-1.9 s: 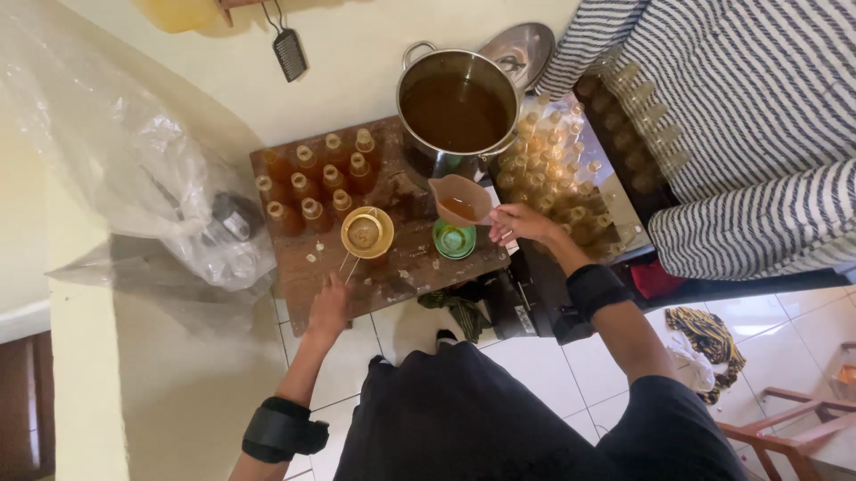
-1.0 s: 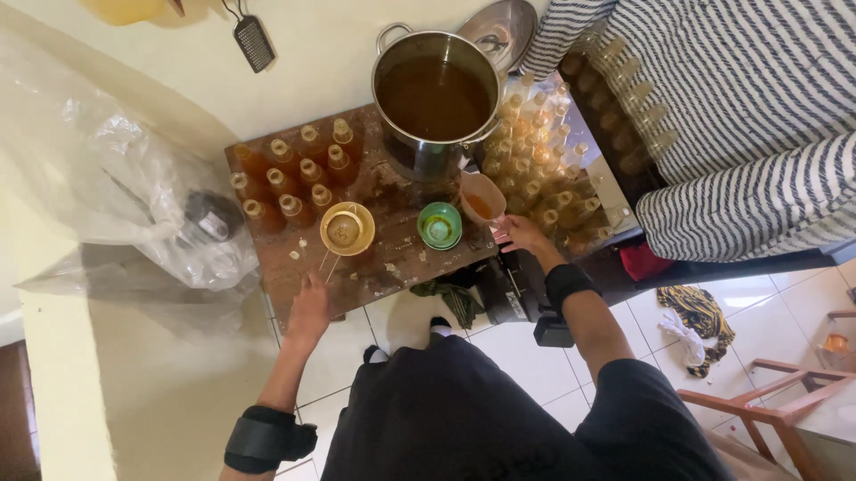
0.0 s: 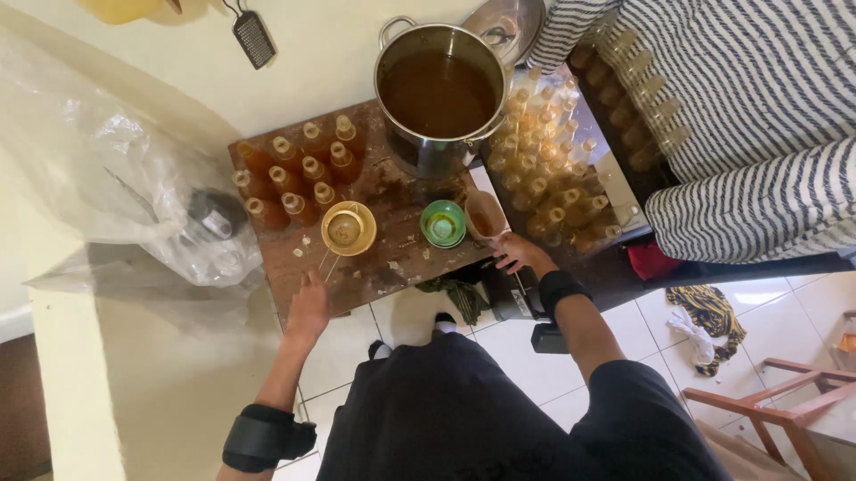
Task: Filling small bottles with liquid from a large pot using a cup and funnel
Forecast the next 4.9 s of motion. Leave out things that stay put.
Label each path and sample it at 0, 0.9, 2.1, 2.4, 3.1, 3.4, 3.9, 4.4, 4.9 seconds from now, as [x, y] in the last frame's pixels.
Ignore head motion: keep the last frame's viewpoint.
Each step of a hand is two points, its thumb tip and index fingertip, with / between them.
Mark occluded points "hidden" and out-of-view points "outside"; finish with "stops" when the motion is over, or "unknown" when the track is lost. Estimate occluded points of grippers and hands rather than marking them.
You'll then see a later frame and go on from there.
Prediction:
small metal strainer: [345, 230] [345, 230] [359, 208] [396, 192] [437, 198] [436, 209] stops
left hand: [325, 289]/[315, 279] [334, 277]/[316, 271] [341, 265]/[327, 248] [374, 245]/[362, 229] [420, 238]/[409, 228] [419, 252]/[410, 235] [426, 250]/[412, 236] [405, 259]/[395, 241] [321, 259]/[302, 251]
right hand: [495, 240]/[496, 240] [456, 210]/[463, 210] [433, 207]/[438, 206] [447, 191]/[448, 190] [463, 195]/[463, 193] [469, 194]/[471, 194] [474, 199]/[477, 198] [444, 196]/[447, 190] [362, 226]/[366, 205]

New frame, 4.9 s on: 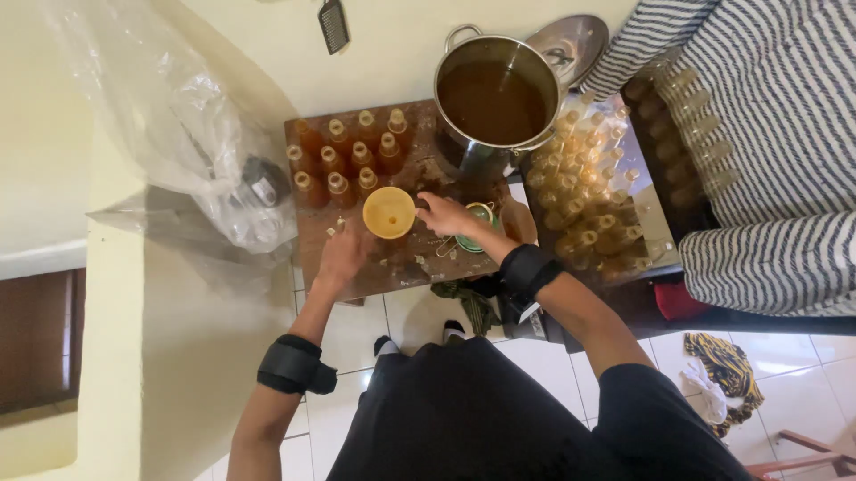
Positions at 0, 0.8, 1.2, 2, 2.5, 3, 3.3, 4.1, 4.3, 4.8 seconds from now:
yellow plastic funnel: [389, 212] [395, 210] [405, 189] [495, 210] [490, 220] [486, 222] stops
left hand: [368, 236]/[352, 225] [374, 219]/[370, 210] [386, 202]/[376, 188] [479, 213]/[475, 199] [478, 225]/[469, 214] [475, 230]/[469, 210] [467, 225]/[458, 199] [391, 229]/[392, 221] [392, 227]/[397, 216] [398, 228]/[402, 222]
right hand: [414, 210]/[420, 192] [418, 208]/[412, 199] [432, 188]/[424, 182] [524, 208]/[521, 207] [511, 217]/[512, 215] [505, 221]/[508, 216] [508, 209]/[518, 202] [407, 224]/[404, 206] [406, 225]/[405, 210] [419, 221]/[410, 215]

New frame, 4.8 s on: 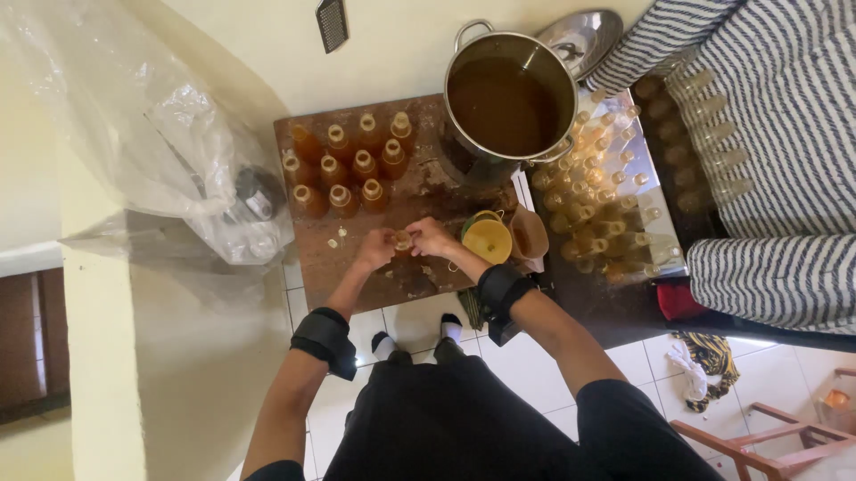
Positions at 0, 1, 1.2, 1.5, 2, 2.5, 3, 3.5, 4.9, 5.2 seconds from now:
small bottle of amber liquid: [403, 243] [410, 208] [412, 186] [406, 168] [401, 166] [401, 168] [399, 174] [397, 181] stops
left hand: [393, 244]/[398, 236] [399, 208]/[406, 201] [403, 182]/[406, 177] [396, 166]/[400, 160] [401, 159]/[397, 160] [399, 162]/[395, 160] [409, 147]/[397, 124] [472, 144]/[470, 126] [581, 243]/[584, 229] [586, 250]/[584, 243]
right hand: [416, 237]/[406, 230] [422, 200]/[414, 195] [426, 179]/[415, 171] [419, 162]/[408, 156] [413, 160]/[403, 151] [411, 161]/[403, 152] [428, 147]/[424, 136] [488, 146]/[482, 138] [611, 249]/[614, 240] [594, 257]/[605, 240]

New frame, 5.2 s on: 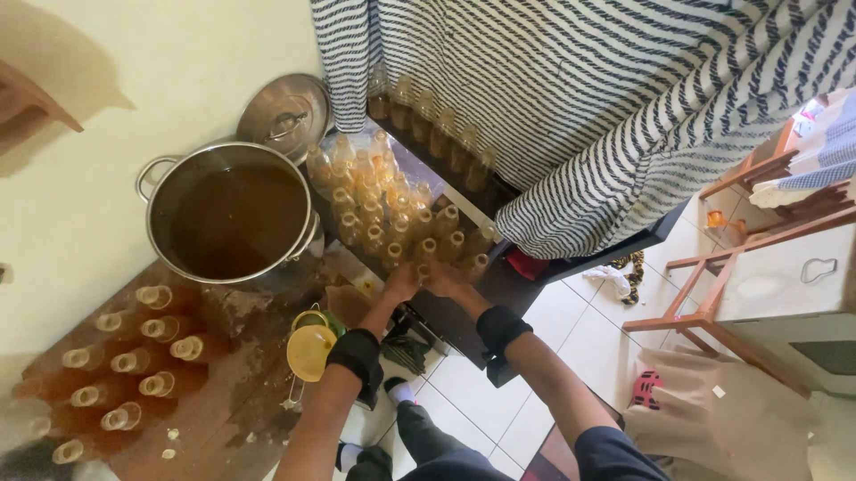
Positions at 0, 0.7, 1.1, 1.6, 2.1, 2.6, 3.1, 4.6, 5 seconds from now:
small empty clear bottle: [424, 274] [424, 274] [390, 264] [269, 342] [226, 415] [238, 413] [236, 409] hidden [239, 415]
left hand: [420, 272]/[417, 265] [420, 277]/[424, 269] [375, 272]/[383, 255] [241, 375]/[254, 348] [210, 446]/[213, 419] [226, 439]/[222, 414] [223, 430]/[217, 412] [227, 424]/[204, 402] [270, 407]/[261, 382]
right hand: [420, 282]/[419, 260] [427, 273]/[422, 264] [397, 257]/[388, 255] [269, 340]/[254, 345] [216, 423]/[200, 431] [229, 418]/[214, 414] [228, 419]/[214, 404] [277, 354]/[271, 350] [316, 325]/[310, 322]

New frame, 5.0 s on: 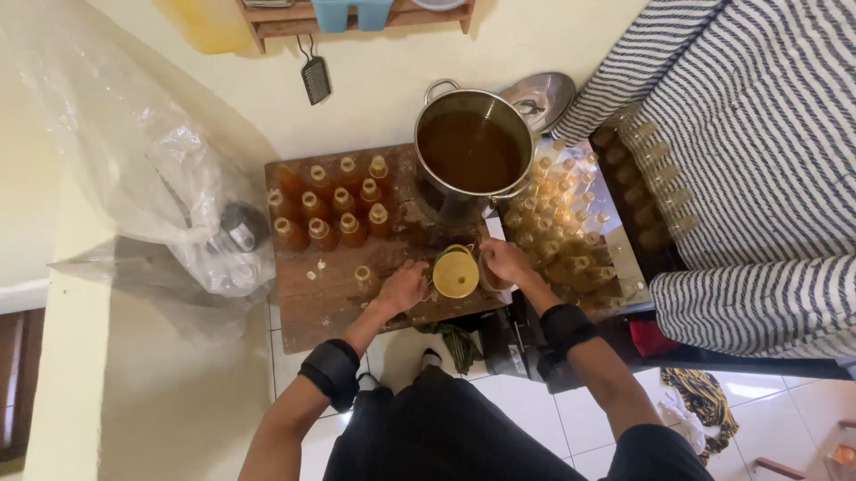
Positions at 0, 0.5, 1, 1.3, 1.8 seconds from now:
translucent plastic measuring cup: [494, 274] [498, 269] [502, 268] [507, 266] [520, 260]
yellow plastic funnel: [456, 274] [456, 274] [456, 274] [456, 274] [474, 274]
left hand: [423, 283]/[425, 263] [428, 291]/[426, 284] [441, 297]/[437, 277] [438, 295]/[446, 280] [456, 293]/[446, 293]
right hand: [486, 253]/[481, 248] [516, 272]/[518, 259] [513, 280]/[524, 299] [513, 281]/[528, 289] [494, 262]/[493, 259]

